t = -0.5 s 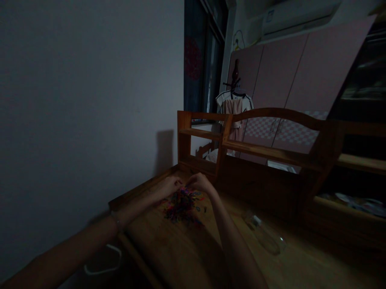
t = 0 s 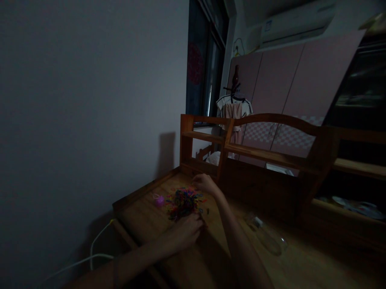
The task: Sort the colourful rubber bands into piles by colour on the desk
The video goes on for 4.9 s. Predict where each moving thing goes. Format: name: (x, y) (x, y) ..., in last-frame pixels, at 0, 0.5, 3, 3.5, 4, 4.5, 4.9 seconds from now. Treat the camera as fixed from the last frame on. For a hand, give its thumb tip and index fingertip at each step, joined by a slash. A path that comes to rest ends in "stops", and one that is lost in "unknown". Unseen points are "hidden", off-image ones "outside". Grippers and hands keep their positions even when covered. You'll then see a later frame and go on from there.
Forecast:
pile of colourful rubber bands: (185, 204) (189, 207) (216, 222) stops
clear plastic bottle: (267, 234) (264, 229) (270, 232) (256, 237) (256, 243) stops
purple bottle cap with loop: (159, 200) (159, 200) hidden (240, 229) (243, 230) (250, 239) (250, 240)
left hand: (199, 228)/(203, 230) (199, 212)/(196, 193) unknown
right hand: (196, 184)/(191, 184) (253, 213)/(249, 208) (281, 247)/(276, 231) (281, 261)/(271, 240) (279, 255)/(265, 242) (278, 243)/(260, 249) (278, 243)/(262, 250)

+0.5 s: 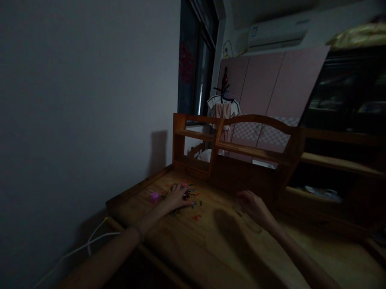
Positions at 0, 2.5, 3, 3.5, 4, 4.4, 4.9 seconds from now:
pile of colourful rubber bands: (186, 197) (210, 206) stops
clear plastic bottle: (249, 214) (252, 216) (242, 219) (241, 225) stops
purple bottle cap with loop: (155, 197) hidden (229, 213) (231, 213) (237, 219) (236, 220) (234, 215)
right hand: (240, 201)/(236, 197) (261, 225)/(257, 214) (260, 234)/(253, 220) (258, 231)/(248, 223) (258, 222)/(244, 229) stops

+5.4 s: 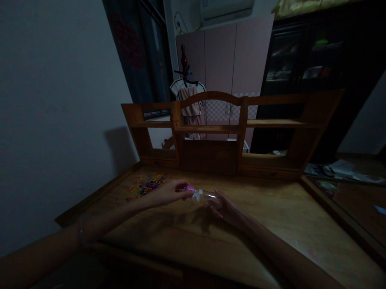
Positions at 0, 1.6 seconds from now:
right hand: (215, 190)/(206, 199) (209, 205)/(204, 207)

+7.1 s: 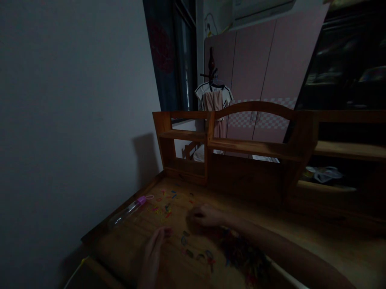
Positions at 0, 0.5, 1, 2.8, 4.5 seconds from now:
pile of colourful rubber bands: (242, 254) (249, 258) (252, 253) stops
left hand: (163, 231)/(167, 229) (192, 234)/(191, 225) (212, 238)/(214, 231) (197, 197)/(194, 196) (193, 192)/(194, 194)
right hand: (194, 219)/(192, 222) (256, 245)/(247, 246) (269, 260)/(264, 261) (273, 261)/(267, 264) (273, 263)/(266, 266)

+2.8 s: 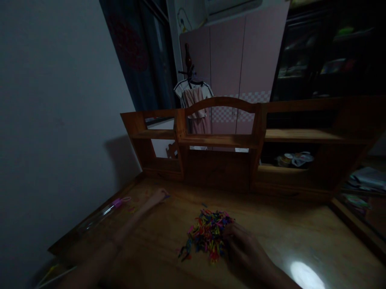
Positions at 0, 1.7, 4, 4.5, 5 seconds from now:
left hand: (174, 193)/(172, 192) (169, 189)/(171, 191) (165, 219)/(171, 216) unknown

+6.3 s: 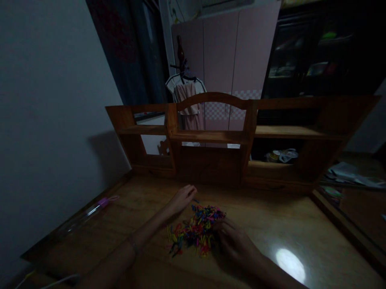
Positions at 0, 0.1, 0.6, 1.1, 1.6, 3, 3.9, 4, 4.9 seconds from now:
pile of colourful rubber bands: (198, 229) (198, 229) (198, 229) (198, 229) (190, 225) stops
left hand: (195, 191)/(196, 195) (192, 189)/(192, 193) (186, 190)/(185, 197) (187, 193)/(185, 199) (183, 190)/(183, 197) stops
right hand: (220, 235)/(212, 232) (221, 235)/(212, 231) (223, 232)/(211, 227) (211, 257)/(208, 216) (194, 232)/(194, 219) (205, 219)/(199, 215) (205, 219)/(198, 212) stops

